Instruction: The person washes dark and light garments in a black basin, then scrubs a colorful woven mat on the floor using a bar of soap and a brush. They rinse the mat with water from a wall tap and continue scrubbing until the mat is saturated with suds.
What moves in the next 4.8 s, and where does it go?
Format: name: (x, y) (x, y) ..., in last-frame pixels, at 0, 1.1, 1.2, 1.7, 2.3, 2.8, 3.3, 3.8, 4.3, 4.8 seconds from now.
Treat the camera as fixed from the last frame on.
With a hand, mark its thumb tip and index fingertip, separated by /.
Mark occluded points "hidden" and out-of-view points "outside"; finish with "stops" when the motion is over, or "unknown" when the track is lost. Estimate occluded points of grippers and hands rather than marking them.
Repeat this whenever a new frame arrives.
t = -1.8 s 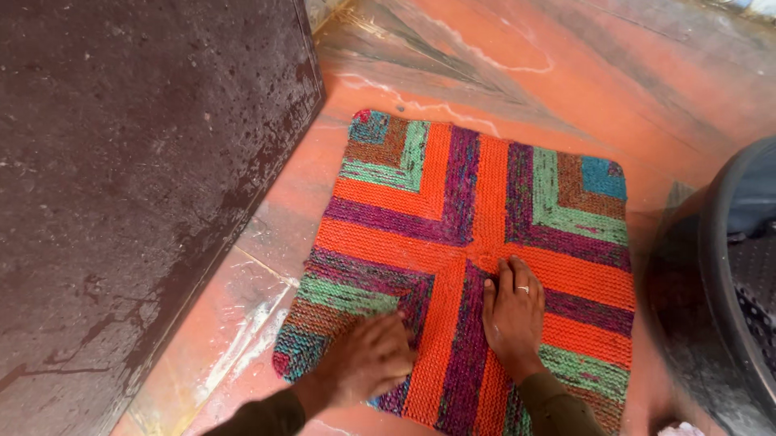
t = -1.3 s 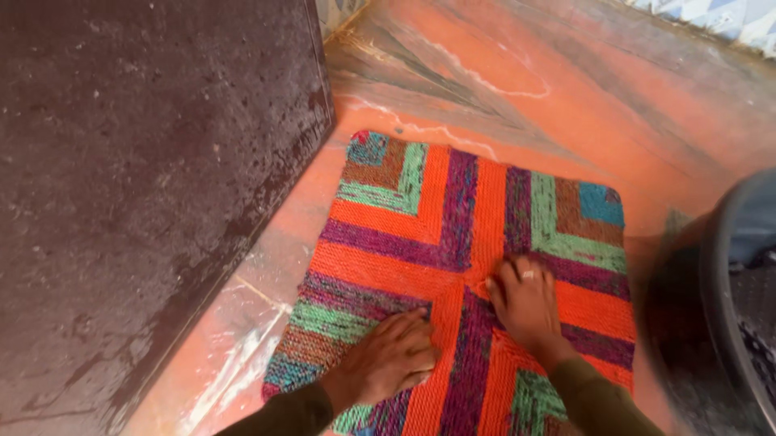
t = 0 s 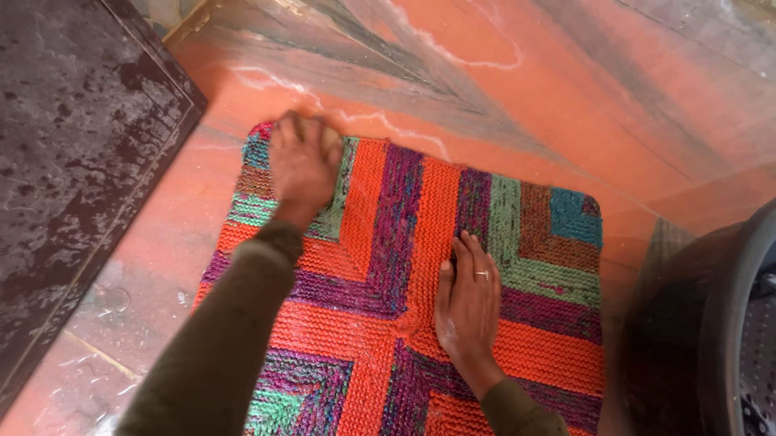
tan soap bar: (325, 138) (345, 211) (351, 216) (449, 215) (560, 213) (534, 180) (523, 260) (511, 344) outside outside
left hand: (344, 144)/(328, 120) (351, 232)/(323, 185) (356, 249)/(330, 201) (325, 236)/(306, 199) (434, 262)/(418, 215) (424, 262)/(418, 220) (425, 265)/(418, 222) (439, 300)/(424, 249) outside/(467, 379) outside/(516, 419)
right hand: (449, 263)/(460, 241) (448, 262)/(459, 238) (442, 251)/(457, 230) (458, 217)/(447, 214) (549, 184)/(561, 189) (523, 174)/(542, 163) (519, 241)/(542, 232) (495, 357)/(522, 325) (565, 420)/(571, 409) outside

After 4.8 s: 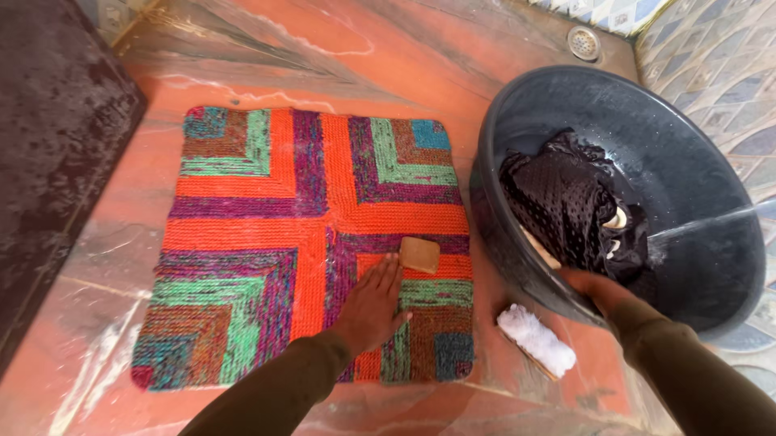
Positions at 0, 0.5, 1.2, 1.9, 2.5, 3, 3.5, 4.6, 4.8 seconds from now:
tan soap bar: (420, 254) (420, 254) (379, 248) (336, 241) (317, 251) (301, 260) (306, 258) hidden hidden
colorful woven mat: (329, 222) (329, 222) (329, 222) (329, 222) (329, 222) (329, 222) (327, 225) (304, 234) (304, 234)
left hand: (410, 313)/(398, 264) (404, 310)/(396, 265) (419, 361)/(426, 344) (352, 264)/(356, 253) (320, 283)/(321, 269) (316, 282)/(315, 257) (320, 285)/(324, 256) (309, 304)/(304, 274) (317, 308)/(312, 277)
right hand: (540, 277)/(542, 284) (537, 251)/(529, 258) (452, 278)/(451, 265) (448, 284)/(450, 268) (446, 284)/(447, 266) (430, 299)/(429, 277) (343, 378)/(338, 353) (384, 333)/(378, 312) (372, 361)/(375, 325)

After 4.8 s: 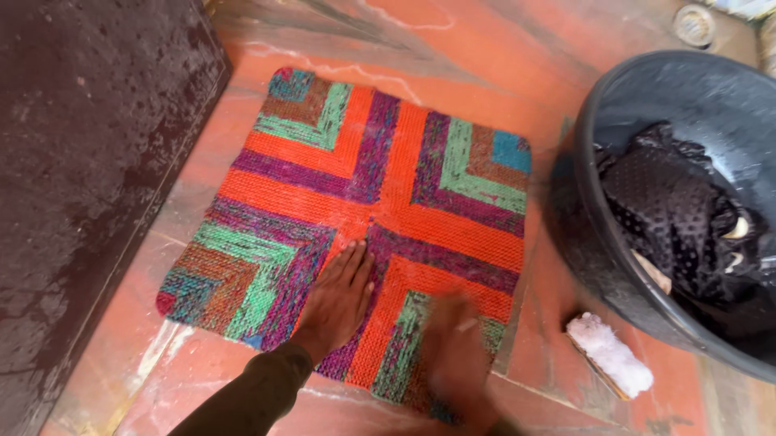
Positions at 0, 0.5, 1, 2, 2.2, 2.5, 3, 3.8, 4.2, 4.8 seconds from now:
tan soap bar: hidden (440, 326) (401, 335) hidden hidden hidden (462, 272) (419, 222) (342, 202) (342, 202)
wooden scrub brush with white bristles: (609, 355) (609, 355) (609, 355) (609, 355) (609, 355) (609, 355) (609, 355) (529, 321) (527, 321) (485, 334)
left hand: (371, 284)/(370, 252) (395, 311)/(404, 276) (381, 307)/(398, 274) (380, 307)/(395, 275) (380, 307)/(396, 275) (381, 308)/(396, 275) (392, 303)/(398, 271) (430, 249)/(437, 223) (393, 297)/(386, 255) (394, 301)/(387, 260)
right hand: (417, 346)/(426, 312) (422, 352)/(428, 317) (394, 361)/(389, 334) (455, 330)/(459, 312) (448, 316)/(467, 292) (446, 282)/(445, 258) (456, 286)/(461, 261) (509, 312)/(553, 300) (510, 311)/(558, 296) (465, 325)/(483, 282)

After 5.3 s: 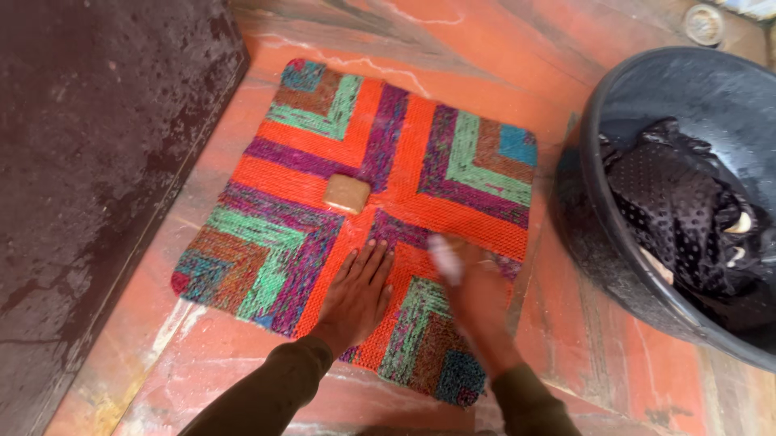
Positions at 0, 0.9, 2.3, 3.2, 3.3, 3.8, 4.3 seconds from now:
wooden scrub brush with white bristles: (458, 266) (420, 336) (426, 297) (454, 286) (484, 254) stops
left hand: (388, 289)/(386, 253) (372, 288)/(384, 249) (371, 289)/(379, 250) (384, 270)/(378, 231) (372, 224)/(357, 185) (450, 347)/(447, 341) (417, 327)/(413, 329)
right hand: (436, 277)/(457, 242) (416, 350)/(421, 320) (429, 317)/(436, 293) (449, 304)/(458, 277) (470, 268)/(495, 249) (471, 259)/(504, 238) (469, 262)/(502, 236)

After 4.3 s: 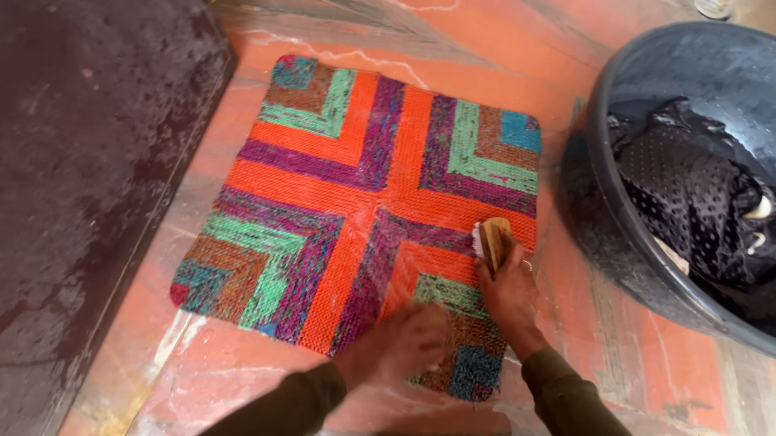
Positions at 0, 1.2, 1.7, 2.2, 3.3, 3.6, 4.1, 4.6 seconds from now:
wooden scrub brush with white bristles: (495, 252) (505, 257) (495, 251) (443, 290) (373, 334) (410, 212) (419, 222) (447, 238)
left hand: (425, 331)/(421, 332) (480, 379)/(482, 372) (435, 324)/(444, 299) (383, 283)/(379, 242) (326, 289)/(330, 252) (326, 288)/(333, 253) (336, 289)/(342, 257) (370, 307)/(379, 271)
right hand: (478, 261)/(513, 234) (496, 252)/(514, 232) (481, 252)/(511, 228) (434, 312)/(448, 280) (381, 327)/(361, 303) (406, 231)/(412, 194) (418, 239)/(432, 203) (439, 255)/(449, 227)

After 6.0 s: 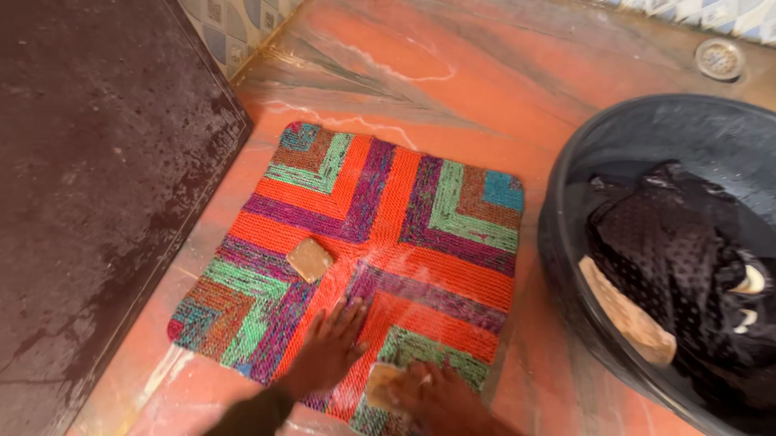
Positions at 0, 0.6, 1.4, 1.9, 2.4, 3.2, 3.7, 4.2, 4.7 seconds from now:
wooden scrub brush with white bristles: (398, 388) (416, 366) (467, 259) (477, 243) (461, 296) (483, 330) (485, 323) (466, 304) (291, 300)
left hand: (371, 345)/(367, 298) (365, 338)/(357, 303) (341, 337)/(323, 308) (337, 337)/(322, 307) (342, 338)/(329, 309) (427, 309)/(425, 307) (363, 269)/(371, 276) (344, 229)/(341, 225) (7, 382)/(13, 378)
right hand: (422, 395)/(411, 355) (448, 344)/(442, 308) (471, 272)/(472, 252) (475, 264)/(472, 249) (443, 302)/(438, 268) (482, 317)/(464, 329) (490, 311)/(480, 324) (463, 298)/(460, 284) (280, 305)/(279, 274)

